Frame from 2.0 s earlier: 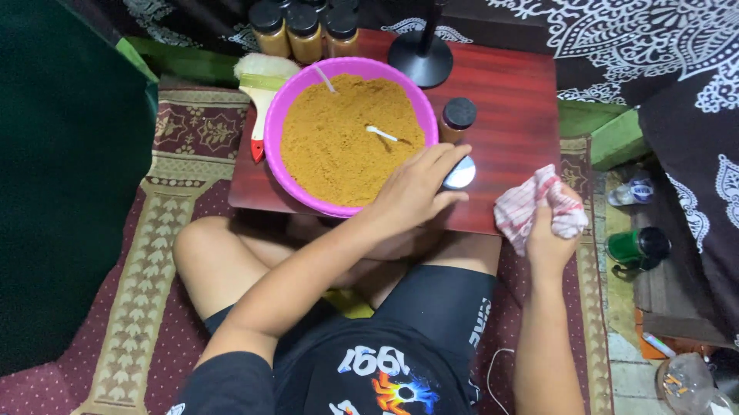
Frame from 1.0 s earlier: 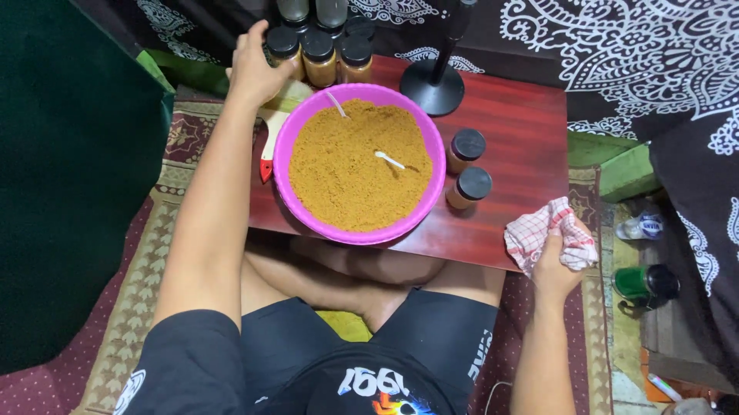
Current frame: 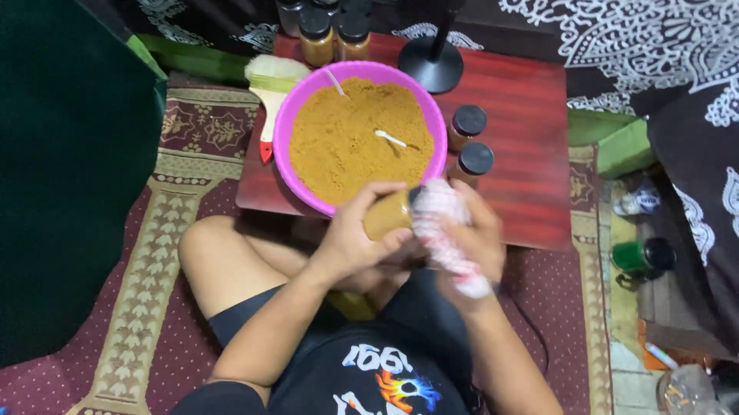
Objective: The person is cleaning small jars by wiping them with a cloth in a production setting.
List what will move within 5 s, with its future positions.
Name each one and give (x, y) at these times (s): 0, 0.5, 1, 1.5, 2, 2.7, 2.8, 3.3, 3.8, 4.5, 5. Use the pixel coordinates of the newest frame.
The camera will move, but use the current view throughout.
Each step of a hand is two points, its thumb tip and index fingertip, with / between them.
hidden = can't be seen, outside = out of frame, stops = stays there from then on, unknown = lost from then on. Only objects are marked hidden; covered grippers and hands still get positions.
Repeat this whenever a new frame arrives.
red and white checked cloth: (448, 231) (420, 281) (452, 254) (478, 235) (469, 238) (457, 243) (453, 245) (446, 266) (448, 247) (425, 261) (417, 269)
black-lidded jar of yellow powder: (395, 213) (397, 245) (408, 244) (424, 238) (416, 236) (407, 228) (400, 227) (398, 249) (390, 250) (403, 223) (395, 232)
left hand: (412, 241)/(402, 185) (375, 207)/(398, 221) (400, 250)/(407, 214) (427, 282)/(426, 221) (423, 268)/(418, 228) (417, 253)/(419, 234) (413, 251)/(395, 207) (413, 285)/(411, 221) (395, 286)/(403, 225) (390, 239)/(389, 199) (385, 240)/(389, 199)
right hand: (433, 233)/(438, 219) (395, 290)/(394, 280) (431, 244)/(437, 231) (459, 222)/(446, 202) (442, 237)/(439, 210) (419, 232)/(428, 207) (411, 237)/(430, 208) (429, 253)/(430, 229) (442, 243)/(418, 226) (412, 254)/(426, 217) (410, 261)/(423, 220)

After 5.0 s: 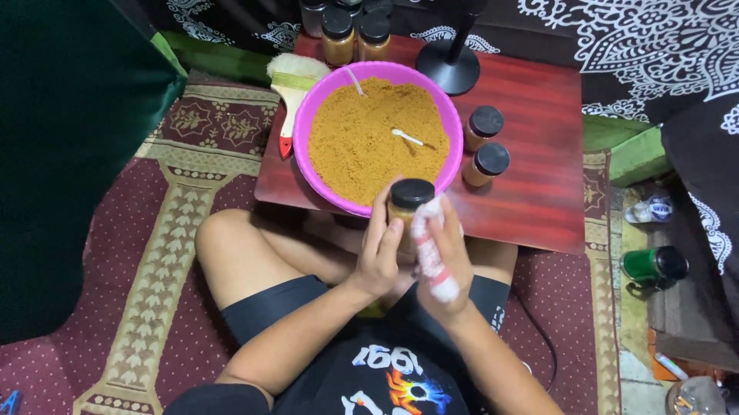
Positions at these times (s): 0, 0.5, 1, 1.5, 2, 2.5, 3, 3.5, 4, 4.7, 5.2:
red and white checked cloth: (432, 249) (413, 251) (420, 249) (402, 262) (454, 229) (404, 261) (447, 236) (416, 259) (427, 250) (428, 244) (437, 238)
black-lidded jar of yellow powder: (409, 214) (400, 207) (403, 208) (403, 212) (418, 218) (399, 208) (411, 214) (391, 201) (395, 210) (394, 207) (404, 210)
left hand: (400, 221)/(403, 180) (377, 194)/(400, 175) (391, 205)/(393, 183) (387, 196)/(399, 175) (427, 220)/(424, 186) (380, 200)/(394, 169) (417, 217)/(413, 175) (395, 202)/(391, 158) (406, 227)/(400, 173) (412, 216)/(403, 181) (389, 209)/(402, 176)
right hand: (426, 241)/(438, 201) (398, 241)/(410, 219) (416, 255)/(403, 213) (398, 298)/(391, 255) (438, 218)/(437, 194) (392, 284)/(399, 243) (447, 246)/(442, 198) (400, 254)/(411, 224) (414, 251)/(417, 209) (406, 241)/(401, 214) (442, 237)/(438, 197)

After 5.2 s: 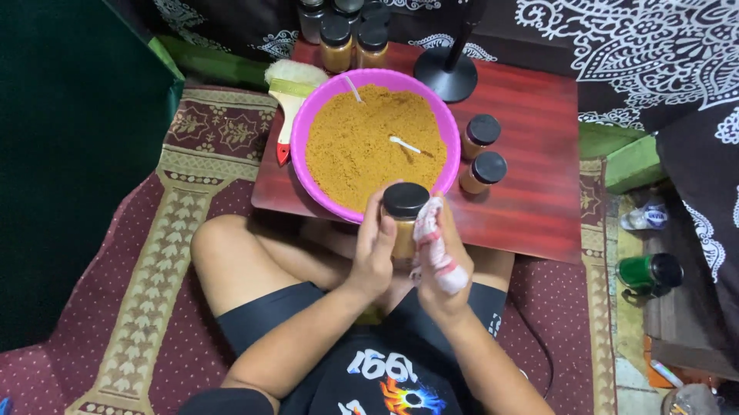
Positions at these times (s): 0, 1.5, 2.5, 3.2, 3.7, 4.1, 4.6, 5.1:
red and white checked cloth: (436, 246) (436, 259) (446, 237) (448, 251) (450, 257) (460, 259) (463, 271) (466, 269)
black-lidded jar of yellow powder: (404, 218) (403, 218) (410, 218) (403, 238) (404, 239) (411, 247) (401, 247) (404, 249)
left hand: (389, 216)/(402, 184) (394, 211)/(398, 173) (396, 214)/(403, 178) (424, 241)/(400, 199) (409, 263)/(395, 207) (434, 287)/(409, 213) (409, 263)/(391, 219) (413, 268)/(397, 224)
right hand: (441, 244)/(437, 205) (415, 259)/(441, 226) (427, 232)/(442, 194) (420, 247)/(435, 218) (438, 255)/(426, 235) (429, 250)/(438, 238) (436, 257)/(436, 244) (438, 273)/(439, 256)

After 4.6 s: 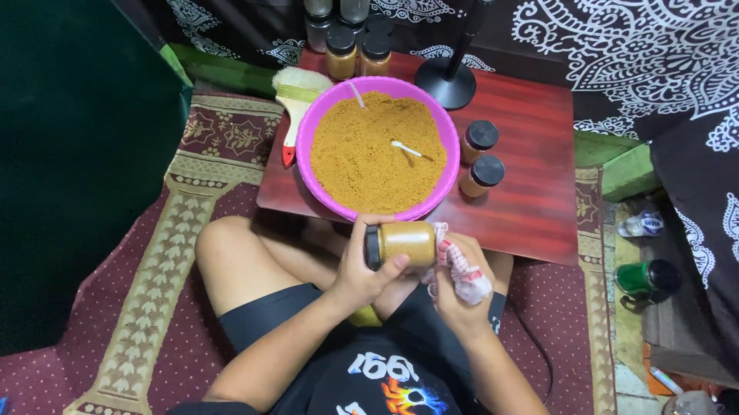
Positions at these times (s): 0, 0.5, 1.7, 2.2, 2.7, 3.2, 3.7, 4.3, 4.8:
red and white checked cloth: (461, 269) (464, 268) (451, 275) (444, 264) (460, 262) (466, 267) (461, 263) (445, 275) (456, 251)
black-lidded jar of yellow powder: (401, 246) (404, 247) (395, 238) (398, 237) (400, 237) (403, 239) (403, 236) (395, 228) (409, 225)
left hand: (408, 261)/(392, 219) (413, 265)/(397, 224) (385, 223)/(399, 213) (387, 225)/(401, 215) (403, 240)/(392, 208) (406, 245)/(399, 213) (410, 249)/(397, 209) (391, 217)/(397, 203) (428, 252)/(404, 195)
right hand: (435, 256)/(434, 242) (437, 272)/(438, 255) (433, 258)/(430, 245) (435, 247)/(439, 231) (438, 249)/(429, 242) (442, 255)/(436, 260) (434, 249)/(431, 242) (423, 255)/(421, 246) (433, 234)/(431, 221)

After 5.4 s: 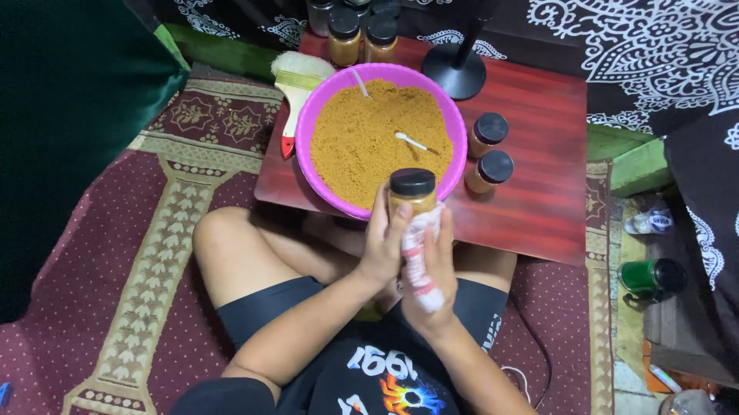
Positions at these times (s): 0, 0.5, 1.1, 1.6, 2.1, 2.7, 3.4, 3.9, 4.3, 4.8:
red and white checked cloth: (420, 257) (440, 241) (450, 243) (427, 243) (456, 228) (423, 247) (451, 239) (438, 259) (452, 257) (451, 238)
black-lidded jar of yellow powder: (411, 201) (418, 216) (430, 204) (426, 195) (433, 200) (417, 197) (423, 209) (411, 208) (423, 217) (415, 214)
left hand: (409, 205)/(410, 177) (405, 216)/(414, 181) (440, 210)/(422, 158) (397, 170)/(424, 166) (419, 192)/(430, 169) (399, 187)/(408, 161) (401, 189)/(411, 161) (419, 224)/(411, 183) (418, 217)/(423, 179) (417, 220)/(416, 181)
right hand: (404, 256)/(422, 228) (427, 224)/(453, 195) (446, 252)/(463, 192) (415, 271)/(430, 211) (457, 223)/(470, 180) (414, 233)/(443, 199) (436, 234)/(449, 198) (422, 257)/(435, 236) (420, 243)/(449, 207) (428, 233)/(440, 199)

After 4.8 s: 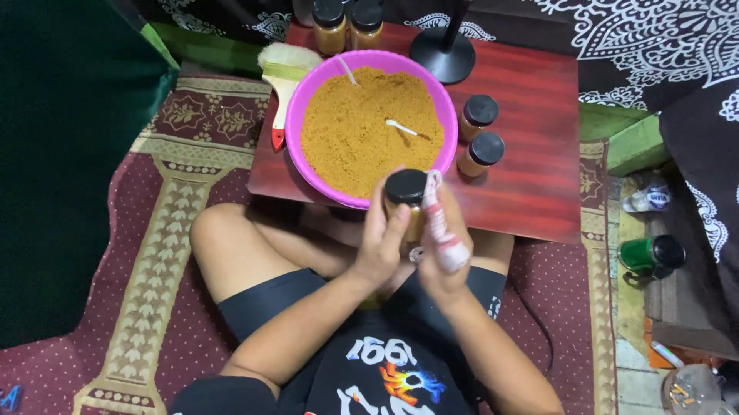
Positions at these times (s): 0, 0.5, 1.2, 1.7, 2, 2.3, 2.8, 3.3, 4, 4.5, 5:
red and white checked cloth: (441, 225) (393, 238) (435, 225) (553, 173) (538, 162) (536, 154) (529, 148) (527, 149) (572, 143) (579, 140) (604, 141)
black-lidded jar of yellow powder: (405, 203) (385, 182) (398, 182) (464, 181) (518, 45) (502, 13) outside outside outside stops
black-lidded jar of yellow powder: (330, 28) (330, 28) (330, 28) (330, 28) (330, 28) (330, 28) (330, 28) (330, 28) (330, 28) outside outside
left hand: (407, 208)/(405, 170) (360, 173)/(383, 149) (408, 202)/(386, 146) (469, 213)/(470, 149) (515, 79)/(522, 17) (497, 40)/outside (492, 16)/outside (495, 22)/outside outside outside outside
right hand: (418, 220)/(429, 187) (384, 267)/(391, 212) (435, 219)/(432, 203) (551, 182)/(554, 156) (530, 181)/(535, 149) (534, 174)/(541, 143) (528, 167)/(534, 132) (525, 167)/(531, 134) (569, 161)/(577, 132) (575, 157)/(584, 130) (596, 152)/(605, 128)

